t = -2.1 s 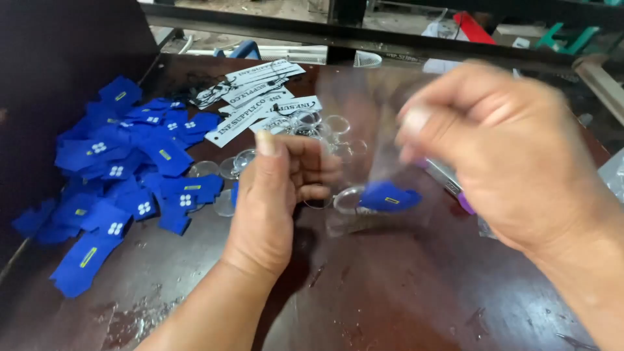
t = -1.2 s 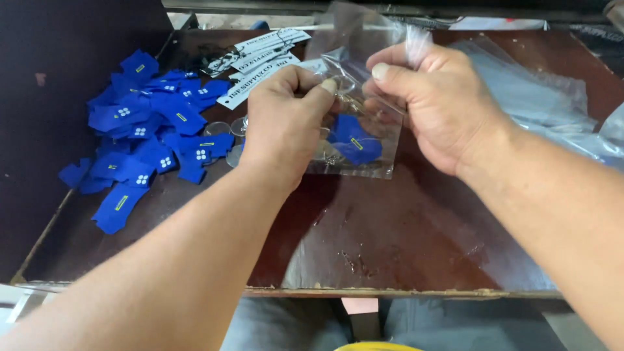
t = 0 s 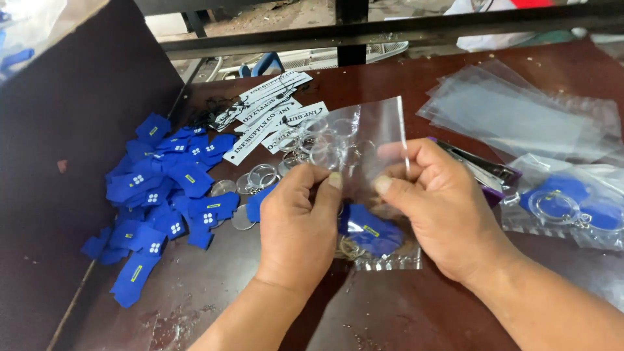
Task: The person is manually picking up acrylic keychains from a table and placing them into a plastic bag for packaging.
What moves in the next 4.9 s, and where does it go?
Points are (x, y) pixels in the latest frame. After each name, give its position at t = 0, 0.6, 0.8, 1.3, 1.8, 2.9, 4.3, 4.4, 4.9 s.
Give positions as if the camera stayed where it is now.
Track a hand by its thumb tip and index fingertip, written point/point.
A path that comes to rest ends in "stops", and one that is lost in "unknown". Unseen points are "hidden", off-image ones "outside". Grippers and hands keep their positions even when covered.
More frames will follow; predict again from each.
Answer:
clear plastic bag with blue keychain: (371, 190) (357, 184) (346, 194) (335, 205) (358, 205) (361, 189) (351, 213) (353, 214) (365, 238)
left hand: (334, 180)/(335, 193) (320, 170)/(325, 182) (316, 169)/(327, 175) (302, 160)/(317, 197) (309, 146)/(308, 129) (302, 131)/(297, 141) (340, 167)/(346, 178) (342, 175)/(346, 177) (360, 198)/(355, 197)
right hand: (378, 185)/(378, 159) (375, 184)/(368, 161) (370, 194)/(354, 155) (363, 200)/(343, 174) (381, 192)/(357, 181) (386, 190)/(376, 180) (378, 200)/(356, 175) (377, 205)/(355, 176) (351, 163)/(351, 162)

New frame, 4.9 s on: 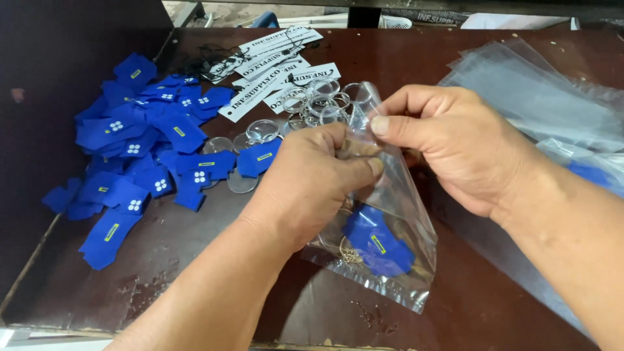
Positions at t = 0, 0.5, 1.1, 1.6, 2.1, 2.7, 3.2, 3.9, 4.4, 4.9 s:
clear plastic bag with blue keychain: (380, 210) (380, 203) (382, 201) (382, 197) (377, 174) (377, 169) (376, 164) (374, 166) (375, 184) (375, 211)
left hand: (381, 165)/(375, 164) (368, 151)/(367, 165) (360, 159)/(379, 161) (357, 156)/(364, 162) (342, 143)/(360, 141) (346, 130)/(351, 125) (342, 144)/(347, 144) (330, 143)/(351, 108) (344, 155)/(357, 129) (357, 175)/(369, 149)
right hand: (371, 126)/(372, 125) (375, 107)/(372, 109) (372, 103)/(374, 106) (372, 85)/(367, 90) (387, 135)/(389, 153) (389, 149)/(390, 153) (392, 144)/(392, 149) (399, 154)/(394, 136) (381, 135)/(366, 127) (401, 78)/(386, 102)

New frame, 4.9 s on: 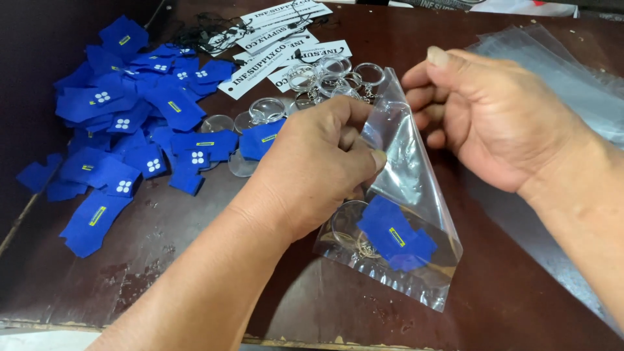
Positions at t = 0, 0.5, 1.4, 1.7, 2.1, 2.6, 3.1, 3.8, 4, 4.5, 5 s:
clear plastic bag with blue keychain: (393, 200) (395, 197) (390, 173) (390, 174) (397, 188) (394, 188) (397, 183) (391, 174) (388, 177) (382, 183) (378, 187)
left hand: (376, 160)/(388, 132) (377, 158)/(389, 144) (364, 138)/(364, 150) (366, 136)/(375, 140) (377, 130)/(392, 115) (348, 148)/(389, 134) (354, 143)/(385, 125) (357, 123)/(357, 137) (360, 131)/(359, 142) (363, 120)/(357, 142) (365, 116)/(360, 142)
right hand: (429, 54)/(408, 82) (395, 94)/(396, 101) (406, 83)/(389, 89) (401, 135)/(395, 127) (409, 132)/(402, 122) (431, 116)/(403, 128) (403, 144)/(387, 106) (401, 158)/(388, 109) (402, 150)/(387, 114) (395, 151)/(378, 113) (390, 147)/(381, 152)

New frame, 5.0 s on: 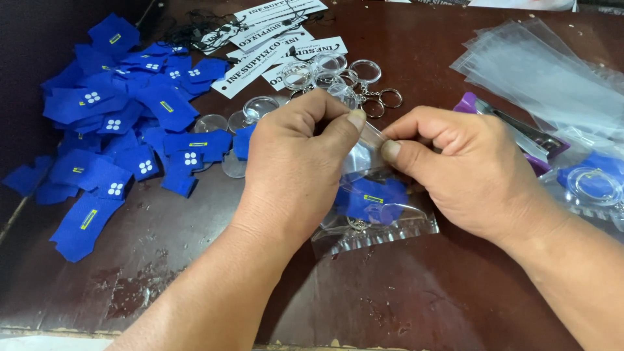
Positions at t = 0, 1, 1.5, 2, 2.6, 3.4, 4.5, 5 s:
clear plastic bag with blue keychain: (372, 187) (384, 162) (380, 171) (372, 184) (375, 189) (379, 184) (379, 179) (378, 196)
left hand: (359, 115)/(353, 142) (370, 122)/(363, 141) (354, 122)/(351, 148) (357, 120)/(357, 136) (369, 129)/(364, 142) (367, 133)/(378, 134) (360, 129)/(363, 141) (366, 133)/(369, 136)
right hand: (385, 147)/(376, 151) (411, 119)/(404, 139) (409, 126)/(400, 145) (396, 141)/(391, 163) (377, 142)/(372, 137) (387, 129)/(379, 130) (388, 133)/(376, 124) (368, 138)/(372, 151)

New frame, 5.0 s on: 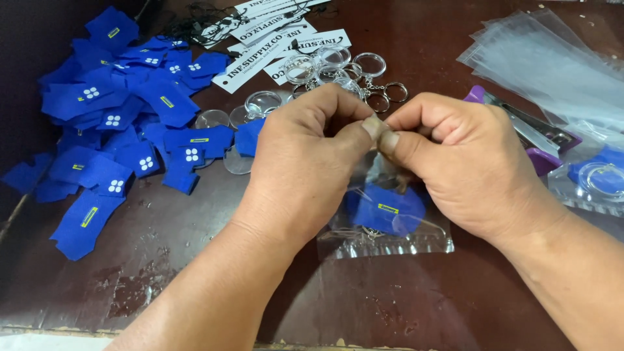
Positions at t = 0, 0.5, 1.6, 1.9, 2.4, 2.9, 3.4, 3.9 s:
clear plastic bag with blue keychain: (384, 193) (386, 178) (381, 152) (393, 157) (406, 183) (403, 190) (422, 200) (402, 197)
left hand: (372, 128)/(375, 131) (364, 133)/(368, 139) (367, 118)/(363, 130) (367, 123)/(358, 139) (366, 137)/(369, 147) (364, 153)/(386, 144) (382, 133)/(395, 120) (389, 160)/(379, 169)
right hand: (374, 134)/(378, 147) (394, 132)/(382, 127) (409, 103)/(404, 84) (395, 103)/(386, 87) (403, 134)/(384, 118) (408, 141)/(395, 121) (466, 133)/(435, 120) (435, 154)/(414, 148)

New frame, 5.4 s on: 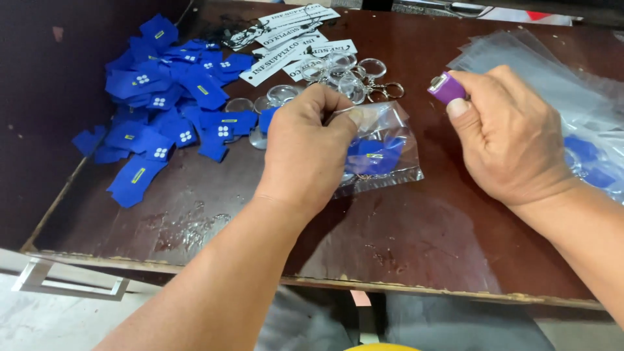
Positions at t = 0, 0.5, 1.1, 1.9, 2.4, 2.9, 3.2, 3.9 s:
purple stapler: (466, 99) (455, 108) (485, 110) (499, 102) (493, 97) (497, 96) (518, 91) (502, 80)
right hand: (459, 100)/(453, 77) (442, 105)/(456, 106) (498, 93)/(497, 104) (472, 113)/(485, 99) (467, 107)/(480, 101) (476, 108)/(487, 113) (487, 98)/(512, 80) (494, 70)/(488, 63)

